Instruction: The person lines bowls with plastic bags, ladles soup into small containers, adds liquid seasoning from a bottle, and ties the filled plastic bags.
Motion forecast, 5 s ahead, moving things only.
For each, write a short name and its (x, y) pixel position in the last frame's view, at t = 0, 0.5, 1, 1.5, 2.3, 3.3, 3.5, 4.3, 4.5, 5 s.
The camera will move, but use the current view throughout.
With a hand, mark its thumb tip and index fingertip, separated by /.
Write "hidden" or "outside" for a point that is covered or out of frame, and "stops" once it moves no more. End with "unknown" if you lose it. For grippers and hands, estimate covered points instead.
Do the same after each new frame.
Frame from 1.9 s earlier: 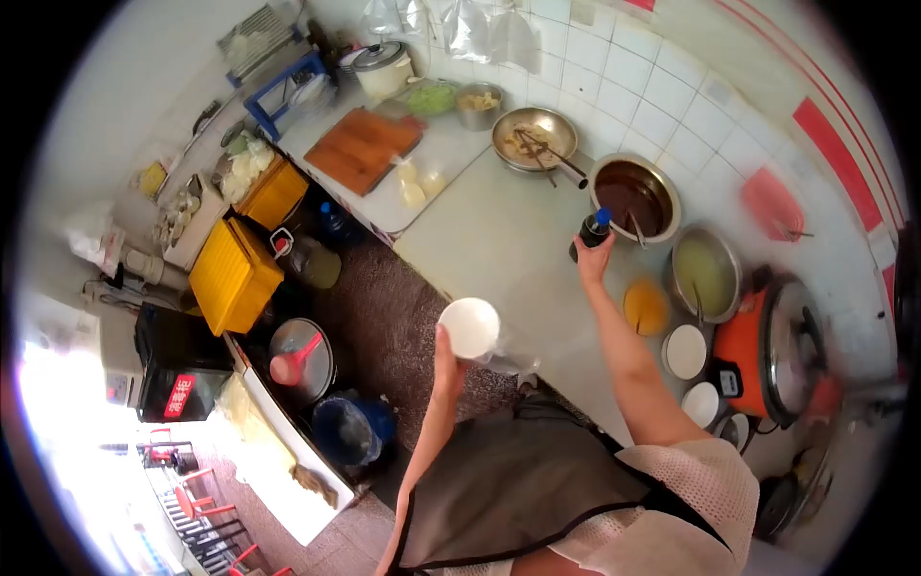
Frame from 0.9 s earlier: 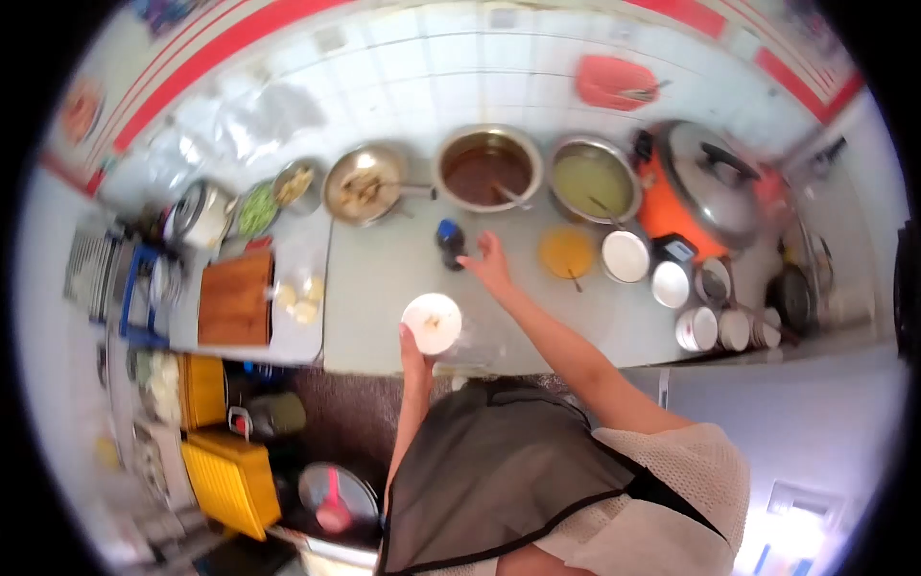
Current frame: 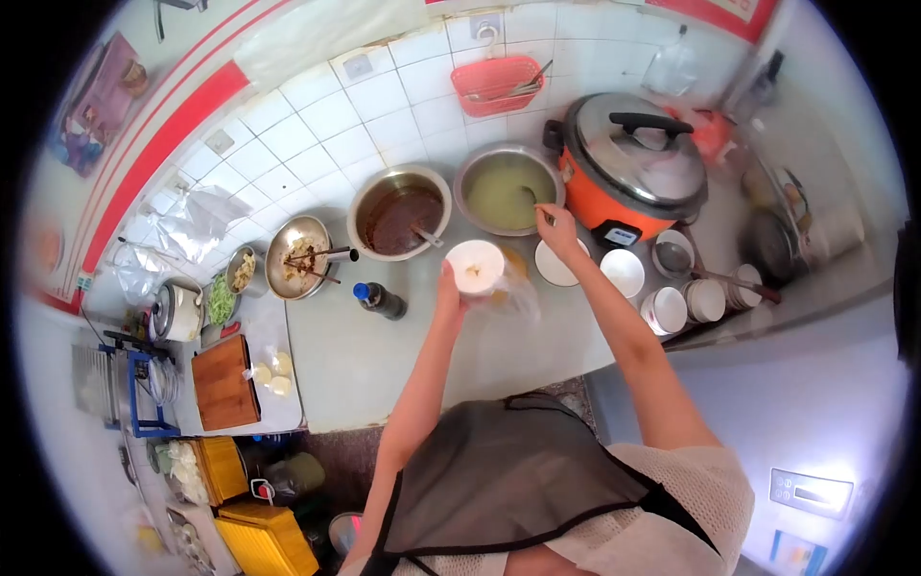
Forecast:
small white bowl: (475, 268) (502, 234) (491, 251) (500, 238) (526, 275) (523, 270) (495, 280) (427, 378) stops
metal soup ladle: (535, 202) (531, 209) (534, 209) (534, 217) (579, 261) (561, 248) (530, 220) (534, 212) stops
clear plastic bag: (485, 276) (512, 244) (501, 261) (509, 248) (532, 284) (530, 278) (505, 288) (420, 361) (414, 364) (388, 356)
left hand: (445, 261)/(465, 257) (476, 221)/(493, 222) (463, 239)/(482, 239) (475, 228)/(493, 226) (503, 260)/(510, 264) (498, 261)/(506, 261) (466, 274)/(484, 268) (408, 365)/(401, 365) (377, 377)/(371, 378) (368, 384)/(370, 355)
right hand: (539, 212)/(537, 208) (566, 244)/(560, 235) (548, 215)/(542, 214) (565, 270)/(559, 256) (612, 290)/(602, 285) (590, 311)/(583, 300) (543, 250)/(540, 236) (421, 341)/(421, 331) (432, 331)/(418, 316) (400, 385)/(378, 356)

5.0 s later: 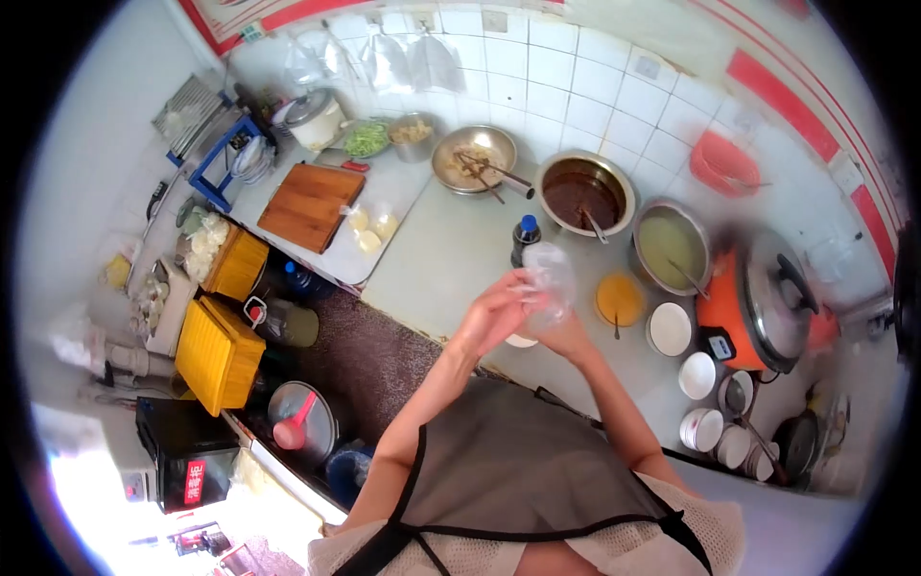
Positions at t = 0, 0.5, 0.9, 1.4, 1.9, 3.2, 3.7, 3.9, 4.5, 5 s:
clear plastic bag: (544, 285) (535, 271) (519, 308) (493, 283) (532, 310) (486, 314) (493, 318) (490, 322) (458, 294) (435, 275)
left hand: (518, 292)/(535, 271) (514, 311)/(519, 297) (513, 320)/(514, 311) (496, 317)/(494, 311) (490, 322)/(488, 320) (479, 321)/(483, 314) (485, 321)/(485, 317) (483, 320)/(486, 317) (459, 305)/(457, 299) (422, 264)/(427, 259)
right hand: (524, 316)/(529, 279) (522, 286)/(514, 267) (515, 313)/(510, 297) (500, 313)/(496, 279) (506, 308)/(501, 282) (490, 322)/(494, 315) (493, 319)/(498, 312) (494, 311)/(498, 309) (462, 310)/(456, 298) (419, 251)/(418, 246)

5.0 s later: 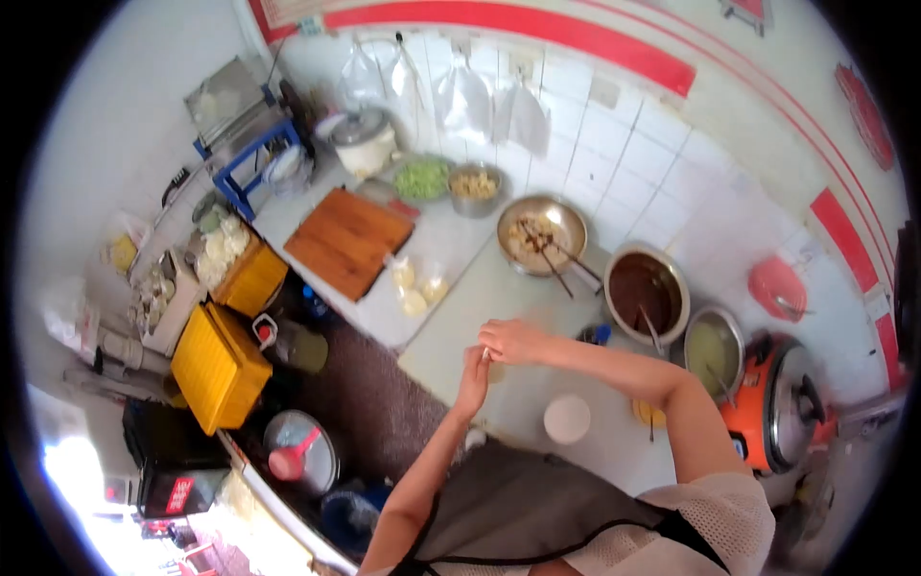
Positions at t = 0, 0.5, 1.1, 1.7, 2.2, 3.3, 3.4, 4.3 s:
small white bowl: (567, 419) (567, 419) (567, 419) (567, 419) (565, 418) (525, 405) (513, 405) (535, 400)
clear plastic bag: (491, 363) (443, 313) (448, 319) stops
clear plastic bag: hidden (517, 113) (552, 336) (579, 443) (564, 425) (527, 412) (517, 412) (539, 407)
left hand: (486, 359)/(490, 351) (453, 315)/(450, 297) (538, 328)/(548, 321) (571, 431)/(574, 429) (545, 415)/(536, 408) (509, 398)/(508, 389) (498, 400)/(499, 391) (517, 389)/(524, 385)
right hand: (491, 350)/(491, 345) (531, 132)/(531, 132) (598, 335)/(599, 342) (590, 435)/(600, 440) (599, 418)/(602, 433) (577, 377)/(593, 364) (584, 352)/(615, 338) (573, 350)/(602, 328)

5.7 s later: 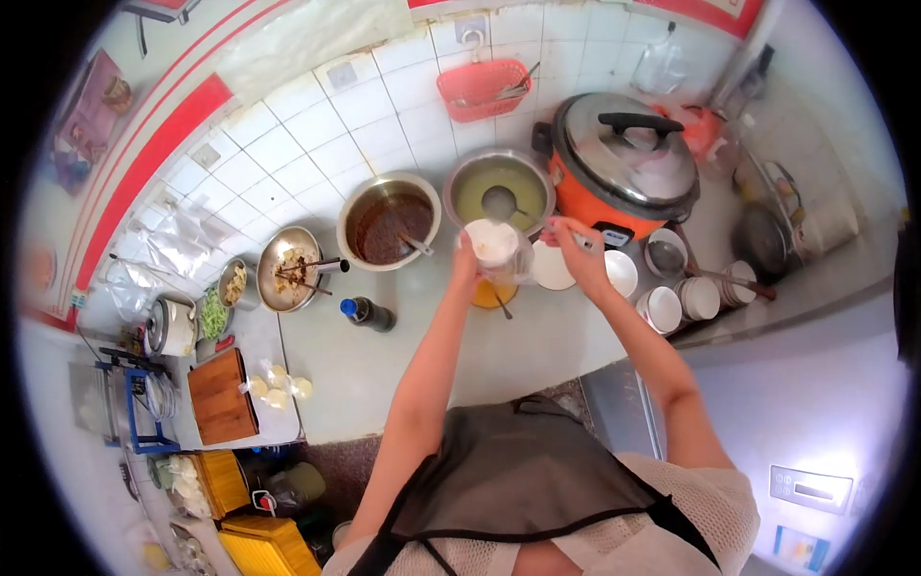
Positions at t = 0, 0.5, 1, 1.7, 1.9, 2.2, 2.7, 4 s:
small white bowl: (489, 243) (483, 255) (488, 247) (493, 256) (501, 273) (514, 289) (506, 274) (371, 411)
metal soup ladle: (521, 213) (524, 215) (519, 220) (529, 231) (580, 270) (577, 275) (540, 233) (477, 266)
clear plastic bag: (499, 252) (493, 264) (498, 255) (504, 264) (510, 283) (523, 299) (514, 282) (376, 389)
left hand: (463, 230)/(480, 231) (456, 244)/(465, 245) (461, 235)/(477, 234) (466, 245)/(480, 244) (473, 260)/(486, 259) (492, 273)/(500, 277) (480, 266)/(491, 265) (355, 392)/(351, 394)
right hand: (561, 225)/(552, 226) (530, 230)/(527, 225) (551, 255)/(547, 247) (557, 289)/(552, 277) (582, 310)/(580, 299) (591, 291)/(585, 286) (558, 289)/(554, 279) (372, 373)/(365, 361)

